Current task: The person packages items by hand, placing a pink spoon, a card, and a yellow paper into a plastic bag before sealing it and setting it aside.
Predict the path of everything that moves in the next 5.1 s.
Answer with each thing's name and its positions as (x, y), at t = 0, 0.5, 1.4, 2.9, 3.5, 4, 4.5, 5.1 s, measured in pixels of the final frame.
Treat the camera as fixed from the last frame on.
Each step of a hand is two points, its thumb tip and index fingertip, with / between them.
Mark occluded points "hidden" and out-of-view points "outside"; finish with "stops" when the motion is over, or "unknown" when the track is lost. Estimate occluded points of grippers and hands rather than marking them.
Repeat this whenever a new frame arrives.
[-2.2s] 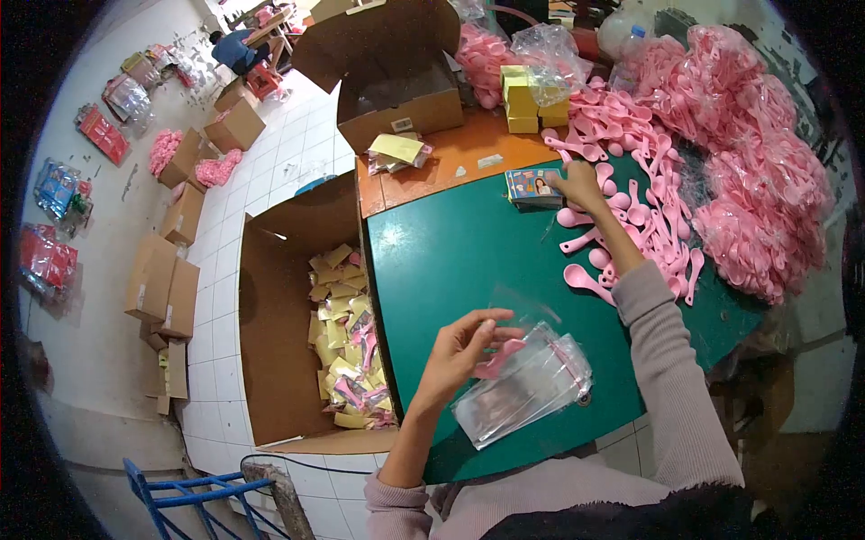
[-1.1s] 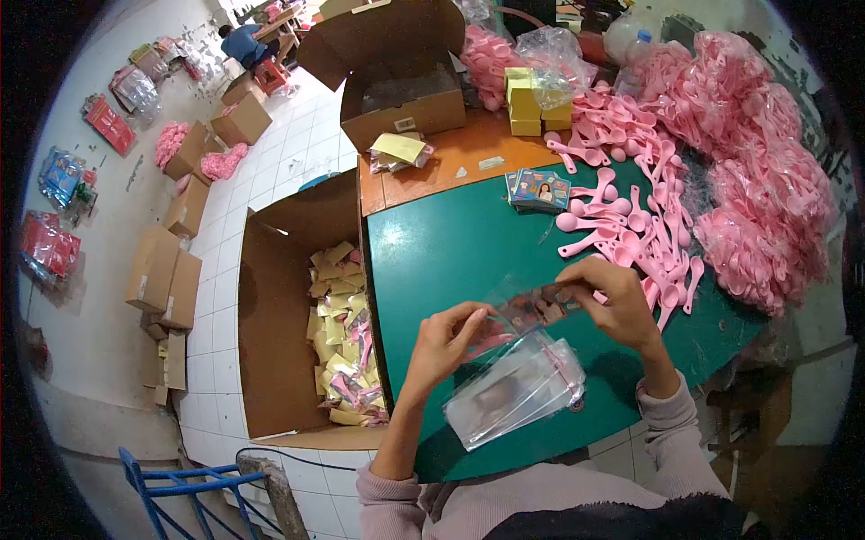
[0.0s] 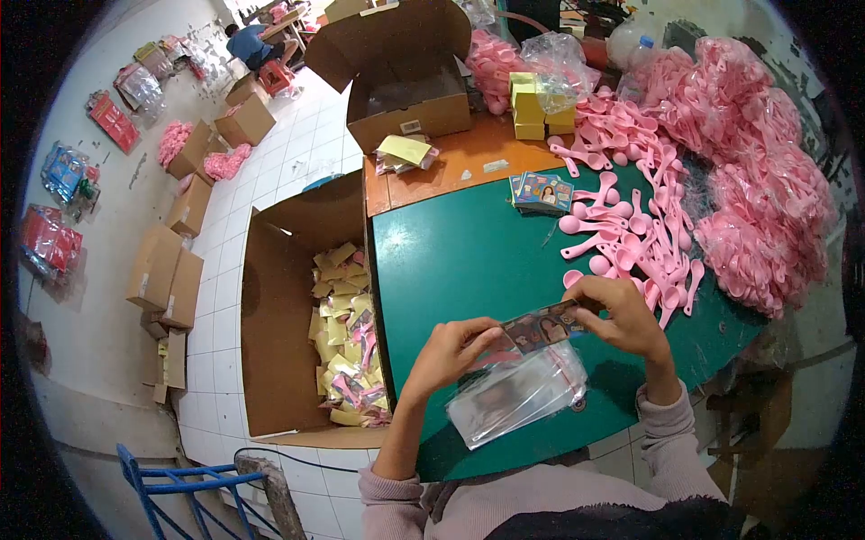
picture card with yellow back: (538, 328) (532, 346) (501, 319) (494, 328) (499, 344) (498, 347) (475, 288) (456, 174)
clear plastic bag: (514, 340) (530, 353) (504, 332) (496, 341) (501, 354) (500, 353) (480, 296) (457, 178)
pink plastic spoon: (495, 359) (519, 366) (520, 356) (511, 364) (519, 377) (521, 381) (514, 311) (467, 194)
left hand: (498, 332)/(497, 330) (528, 351)/(526, 320) (482, 358)/(477, 332) (491, 386)/(492, 361) (493, 396)/(491, 385) (492, 381)/(479, 374) (478, 374)/(463, 345) (516, 367)/(517, 346)
right hand: (574, 317)/(570, 305) (540, 357)/(547, 337) (527, 369)/(521, 335) (676, 240)/(672, 236) (529, 387)/(532, 377) (529, 366)/(533, 364) (516, 292)/(507, 279) (599, 301)/(600, 294)

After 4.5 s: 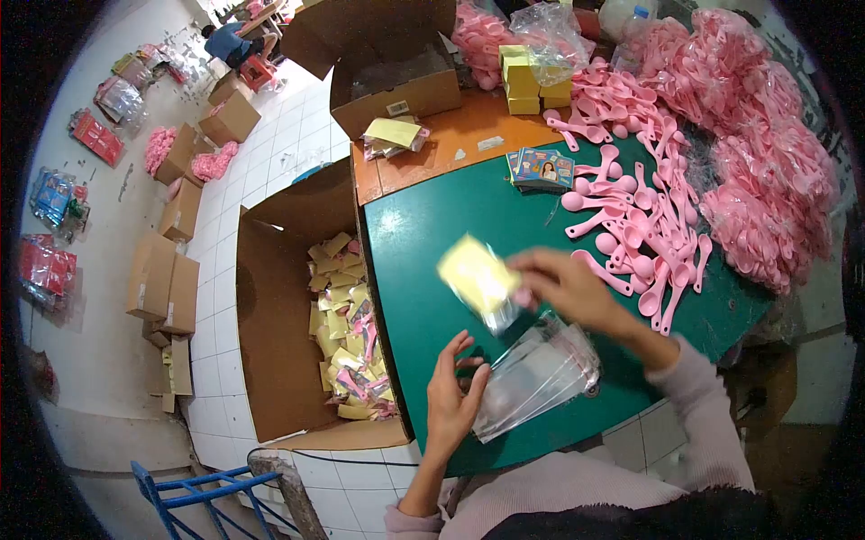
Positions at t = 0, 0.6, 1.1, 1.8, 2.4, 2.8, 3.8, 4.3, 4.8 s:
picture card with yellow back: (477, 274) (449, 153) stops
clear plastic bag: (482, 282) (450, 157) stops
pink plastic spoon: (519, 296) (462, 174) stops
pink plastic spoon: (600, 271) (593, 275) (569, 336) (558, 337) (512, 377) (488, 378) (492, 391) (503, 396) (508, 361)
clear plastic bag: hidden (523, 367) (521, 374) (519, 369) (505, 356) (494, 343) (506, 369) (516, 373) (516, 342)
picture card with yellow back: (546, 167) (546, 167) (546, 167) (546, 167) (546, 167) (545, 164) (534, 356) (522, 355) (509, 337)
left hand: (486, 368)/(469, 338) (526, 356)/(525, 334) (517, 355)/(513, 348) (519, 359)/(514, 336) (501, 339)/(525, 339) (474, 332)/(497, 332) (496, 349)/(501, 344) (499, 371)/(491, 331) (482, 359)/(468, 321)
right hand: (522, 278)/(511, 265) (608, 282)/(609, 275) (594, 333)/(590, 319) (591, 313)/(605, 295) (551, 333)/(536, 325) (559, 165)/(566, 150) (555, 337)/(546, 318) (546, 351)/(543, 336) (541, 335)/(546, 325)

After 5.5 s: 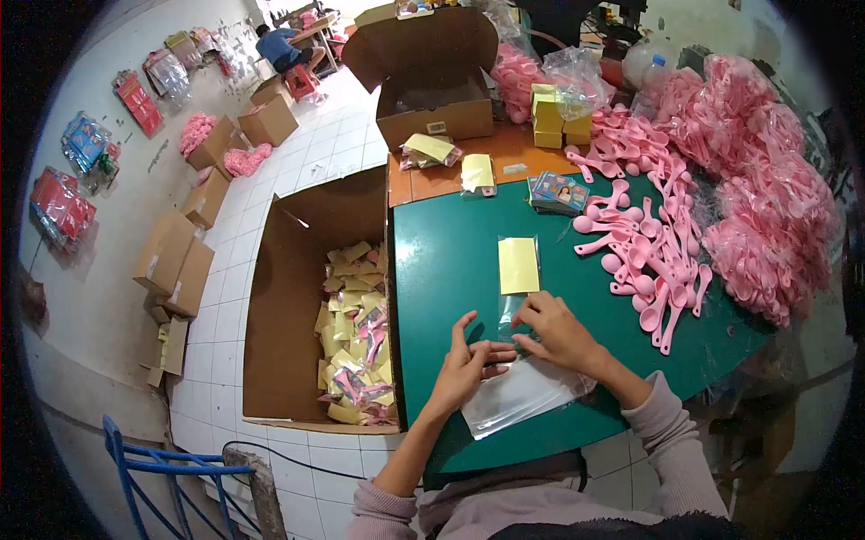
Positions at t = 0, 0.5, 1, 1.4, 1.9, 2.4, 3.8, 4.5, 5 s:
clear plastic bag: (518, 283) (517, 280) (511, 288) (509, 293) (512, 294) (511, 292) (491, 157) stops
picture card with yellow back: (519, 265) (517, 267) (512, 274) (510, 280) (510, 279) (511, 285) (487, 155) stops
pink plastic spoon: hidden hidden hidden hidden hidden hidden (573, 304) (556, 297) (548, 303)
clear plastic bag: hidden hidden hidden hidden hidden hidden (529, 369) (513, 330) (514, 325)
left hand: (487, 342)/(475, 317) (470, 323)/(463, 305) (496, 312)/(488, 287) (492, 315)/(503, 312) (500, 327)/(498, 314) (500, 313)/(489, 310) (532, 336)/(532, 327) (506, 318)/(510, 298) (516, 326)/(513, 304)
right hand: (517, 343)/(517, 329) (510, 337)/(512, 327) (520, 350)/(522, 337) (617, 245)/(617, 211) (534, 315)/(534, 307) (538, 302)/(540, 299) (585, 262)/(582, 260) (568, 269)/(571, 263) (570, 272)/(568, 266)

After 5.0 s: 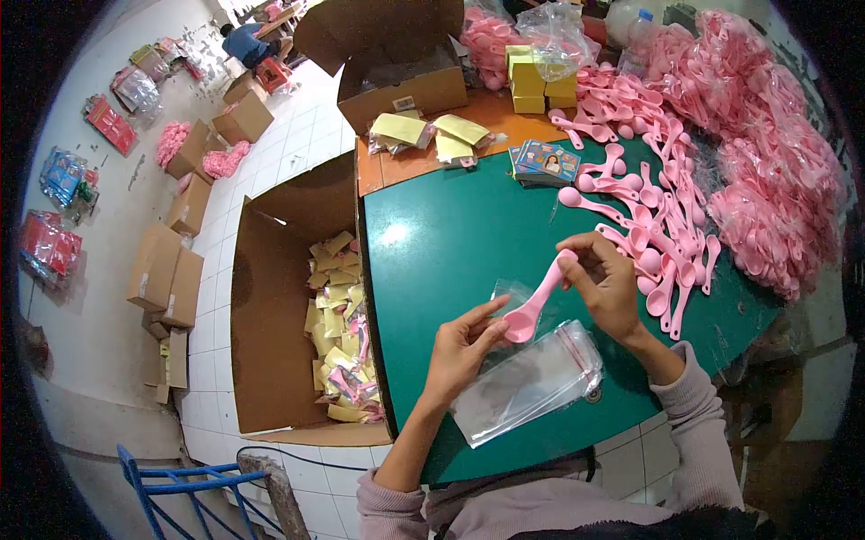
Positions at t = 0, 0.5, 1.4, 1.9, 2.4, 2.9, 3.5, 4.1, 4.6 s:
pink plastic spoon: (538, 298) (481, 352) (461, 296) (476, 305) (492, 265) (501, 218) hidden hidden (494, 253)
clear plastic bag: (503, 321) (490, 329) (476, 281) (495, 290) (501, 254) (506, 211) (478, 227) (478, 242) (480, 238)
picture card with yellow back: (549, 159) (549, 159) (520, 213) (514, 265) (498, 242) (504, 204) (476, 211) (475, 230) (478, 224)
clear plastic bag: hidden (516, 328) (491, 338) stops
left hand: (504, 323)/(500, 297) (473, 285)/(505, 292) (479, 230)/(490, 241) (514, 253)/(520, 251) (465, 278)/(471, 244) (456, 234)/(446, 213) (449, 268)/(465, 276) (464, 268)/(477, 287) (455, 256)/(478, 266)
right hand: (562, 261)/(560, 253) (550, 243)/(532, 256) (539, 204)/(534, 188) (522, 264)/(521, 247) (524, 238)/(537, 231) (519, 220)/(527, 213) (477, 281)/(476, 266) (474, 303)/(476, 294) (580, 216)/(592, 175)

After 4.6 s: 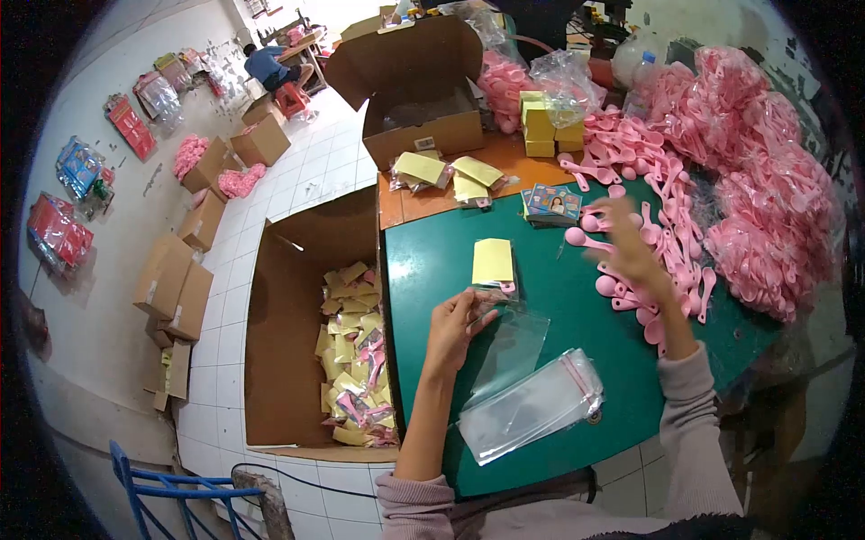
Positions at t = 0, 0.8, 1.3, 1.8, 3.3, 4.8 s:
pink plastic spoon: (507, 286) (523, 297) (529, 291) hidden hidden hidden
clear plastic bag: (493, 273) (502, 278) (503, 282) (459, 202) stops
picture card with yellow back: (492, 261) (500, 273) (499, 278) (454, 200) stops
clear plastic bag: (510, 354) (510, 354) (510, 354) (510, 354) (522, 338) (523, 343)
pink plastic spoon: hidden hidden hidden hidden (561, 283) (545, 303)
left hand: (471, 288)/(492, 298) (497, 304)/(488, 302) (486, 295)/(474, 278) (342, 270)/(346, 255) (513, 323)/(505, 303) (521, 339)/(515, 311)
right hand: (584, 254)/(595, 217) (530, 290)/(533, 292) (535, 280)/(526, 272) (429, 444)/(424, 406) (577, 256)/(585, 243) (561, 276)/(566, 261)

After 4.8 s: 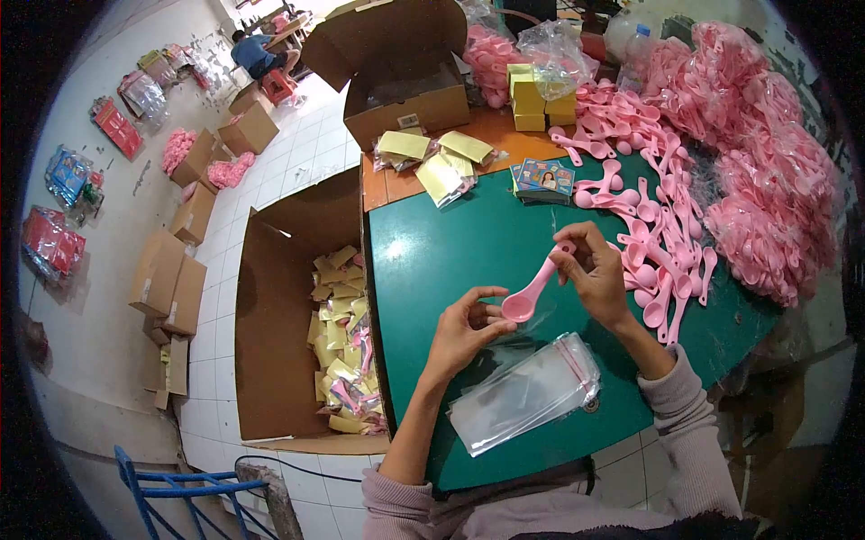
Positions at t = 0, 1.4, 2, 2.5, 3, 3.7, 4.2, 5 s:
clear plastic bag: (511, 331) (489, 323) (499, 305) (497, 327) (518, 341) (504, 268) (494, 265) (491, 265)
pink plastic spoon: (535, 286) (481, 350) (487, 346) (480, 352) (505, 353) (532, 287) hidden hidden
picture card with yellow back: (546, 175) (546, 175) (553, 170) (542, 290) (533, 314) (496, 262) (487, 255) (487, 255)
left hand: (511, 324)/(505, 294) (481, 298)/(508, 300) (478, 292)/(503, 295) (490, 293)/(508, 302) (525, 311)/(513, 284) (470, 302)/(466, 284) (474, 314)/(463, 289) (467, 310)/(464, 290)
right hand: (552, 256)/(558, 240) (528, 272)/(501, 289) (572, 164)/(569, 150) (565, 263)/(550, 249) (545, 320)/(542, 314) (531, 294)/(524, 264) (522, 334)/(516, 320) (511, 328)/(512, 316)

